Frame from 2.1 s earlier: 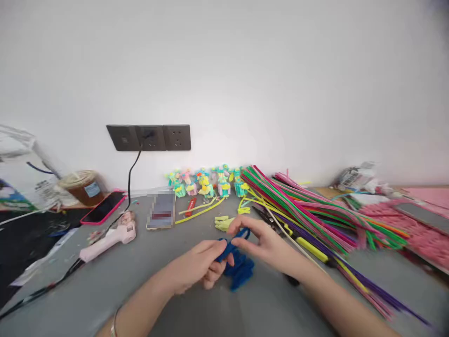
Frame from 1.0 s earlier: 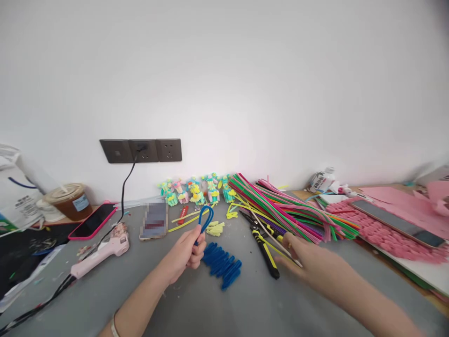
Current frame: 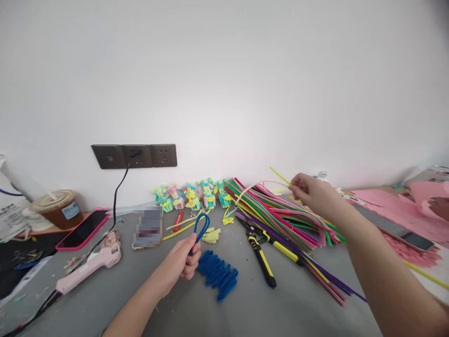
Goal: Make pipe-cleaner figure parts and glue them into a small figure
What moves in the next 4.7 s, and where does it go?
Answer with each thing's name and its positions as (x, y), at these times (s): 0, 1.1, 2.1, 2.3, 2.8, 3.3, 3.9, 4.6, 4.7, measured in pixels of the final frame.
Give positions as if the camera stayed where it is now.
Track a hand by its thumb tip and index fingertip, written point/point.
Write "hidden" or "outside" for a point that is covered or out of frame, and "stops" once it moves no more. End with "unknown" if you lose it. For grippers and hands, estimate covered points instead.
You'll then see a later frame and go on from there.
blue pipe cleaner: (200, 228) (201, 229) (198, 227) (203, 228) (210, 233) (211, 231) (214, 233) (194, 230) (195, 231)
black and yellow pliers: (262, 243) (262, 243) (294, 252) (274, 259) (241, 253) (244, 251) (257, 255) (262, 244) (262, 241)
long yellow and cream pipe cleaners: (290, 185) (267, 172) hidden hidden hidden hidden hidden hidden hidden
left hand: (202, 231)/(194, 253) (202, 230)/(196, 253) (197, 227)/(196, 251) (199, 230)/(198, 253) (203, 239)/(198, 260) (203, 240)/(198, 260) (205, 242)/(198, 260) (182, 237)/(188, 216) (184, 236)/(190, 221)
right hand: (294, 187)/(297, 192) (267, 173)/(264, 170) (315, 256)/(302, 267) (308, 279)/(275, 286) (270, 282)/(249, 289) (278, 279)/(250, 291) (269, 282)/(260, 281) (265, 256)/(265, 236) (261, 247)/(256, 233)

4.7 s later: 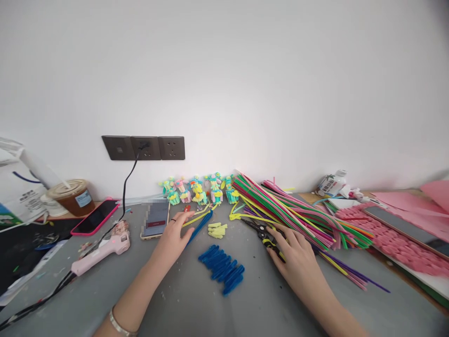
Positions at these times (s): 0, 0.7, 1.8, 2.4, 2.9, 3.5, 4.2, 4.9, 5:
blue pipe cleaner: (201, 225) (197, 222) (201, 219) (206, 225) (202, 223) (197, 209) (220, 224) stops
cut blue pipe cleaner piece: hidden hidden hidden hidden (209, 232) (206, 219) stops
left hand: (191, 229)/(196, 215) (187, 229)/(190, 228) (191, 223)/(190, 228) (201, 231)/(203, 233) (197, 225)/(197, 233) (189, 221)/(190, 221) (209, 236)/(210, 232) (200, 229)/(203, 231) (200, 228)/(203, 231)
right hand: (269, 245)/(264, 231) (225, 215)/(218, 216) (224, 217)/(217, 217) (214, 224)/(213, 230) (217, 220)/(216, 226) (223, 213)/(218, 207) (224, 213)/(222, 221) (219, 216)/(219, 224) (219, 217)/(219, 222)

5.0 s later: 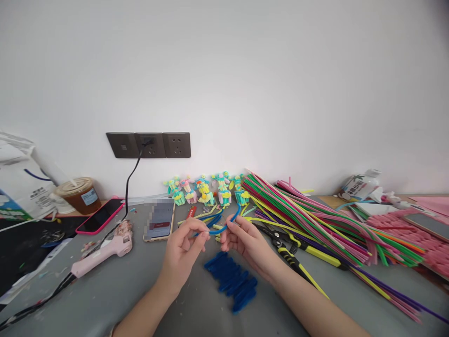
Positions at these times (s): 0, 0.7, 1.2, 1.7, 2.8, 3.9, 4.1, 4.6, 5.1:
blue pipe cleaner: (227, 226) (233, 220) (234, 223) (236, 219) (238, 223) (236, 232) (217, 224) (218, 252) (218, 252)
pale yellow pipe cleaner: (197, 216) (197, 216) (197, 216) (197, 216) (197, 216) (197, 216) (197, 216) (198, 219) (190, 207)
left hand: (205, 232)/(209, 236) (223, 248)/(220, 255) (221, 243)/(219, 249) (217, 233)/(214, 242) (215, 229)/(209, 237) (218, 243)/(212, 254) (204, 231)/(201, 243) (182, 223)/(183, 225) (168, 208)/(171, 208)
right hand: (227, 220)/(227, 226) (227, 221)/(225, 224) (226, 223)/(227, 223) (225, 223)/(221, 228) (233, 217)/(231, 229) (234, 215)/(231, 230) (247, 203)/(239, 205) (245, 206)/(240, 207) (241, 209)/(236, 211)

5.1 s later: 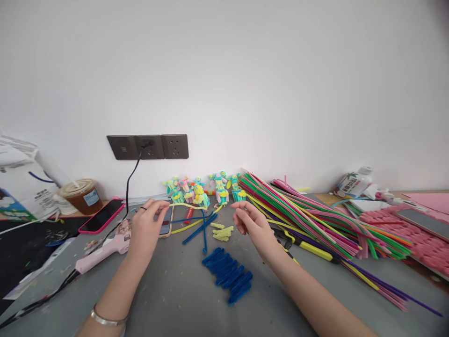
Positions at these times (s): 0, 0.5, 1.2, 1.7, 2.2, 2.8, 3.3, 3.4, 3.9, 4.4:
pale yellow pipe cleaner: (188, 206) (190, 201) (245, 210) (248, 209) (248, 208) (248, 208) (250, 211) (250, 212) (246, 212) (247, 216)
yellow and teal pipe-cleaner figure: (200, 196) (200, 199) (199, 195) (200, 194) (205, 189) stops
left hand: (167, 207)/(170, 207) (171, 203)/(168, 205) (198, 212)/(204, 205) (201, 209)/(197, 197) (208, 203)/(205, 196) (205, 197)/(207, 186) (214, 224)/(218, 226) (212, 224)/(217, 225) (216, 222)/(216, 224) (216, 226)/(215, 225)
right hand: (236, 207)/(232, 209) (225, 217)/(223, 219) (240, 203)/(233, 217) (242, 201)/(236, 215) (243, 201)/(236, 215) (245, 199)/(236, 214) (239, 202)/(242, 213) (238, 203)/(236, 208) (233, 210)/(232, 215) (226, 215)/(228, 221)

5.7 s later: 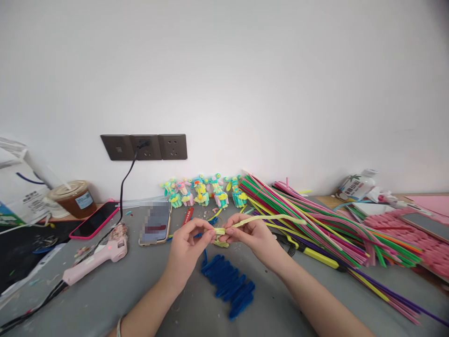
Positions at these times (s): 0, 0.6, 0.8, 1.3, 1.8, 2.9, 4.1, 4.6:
pale yellow pipe cleaner: (261, 217) (248, 209) (243, 217) (244, 214) (255, 224) (235, 220) (255, 237) (249, 242)
short folded pale yellow piece: (219, 231) (225, 243) (231, 260) (217, 238) (217, 223) (223, 243) (209, 234) (207, 230)
left hand: (215, 230)/(212, 233) (219, 239)/(217, 242) (225, 252)/(221, 255) (221, 233)/(219, 241) (218, 227)/(219, 229) (226, 244)/(221, 252) (217, 233)/(216, 236) (217, 230)/(218, 232)
right hand: (225, 228)/(226, 230) (232, 239)/(230, 245) (237, 258)/(236, 262) (226, 244)/(226, 250) (220, 230)/(224, 235) (228, 228)/(230, 228) (222, 239)/(234, 245) (222, 239)/(223, 243)

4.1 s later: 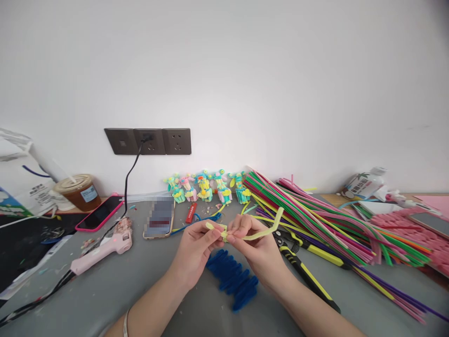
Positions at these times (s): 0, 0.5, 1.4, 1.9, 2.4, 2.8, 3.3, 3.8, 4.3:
pale yellow pipe cleaner: (261, 233) (254, 238) (230, 248) (240, 222) (243, 226) (247, 227) (239, 226) (239, 223) (238, 219)
short folded pale yellow piece: (214, 229) (211, 225) (236, 277) (232, 246) (223, 232) (220, 228) (230, 248) stops
left hand: (222, 228)/(221, 231) (222, 226)/(222, 227) (242, 285)/(240, 287) (232, 241)/(234, 251) (229, 234)/(226, 240) (227, 231)/(224, 235) (236, 252)/(228, 248) (237, 247)/(233, 247) (236, 246)/(232, 262)
right hand: (227, 234)/(240, 240) (227, 234)/(228, 238) (231, 265)/(233, 261) (235, 239)/(237, 233) (230, 240)/(233, 238) (229, 241)/(233, 242) (232, 246)/(236, 242) (231, 237)/(234, 235) (234, 232)/(236, 234)

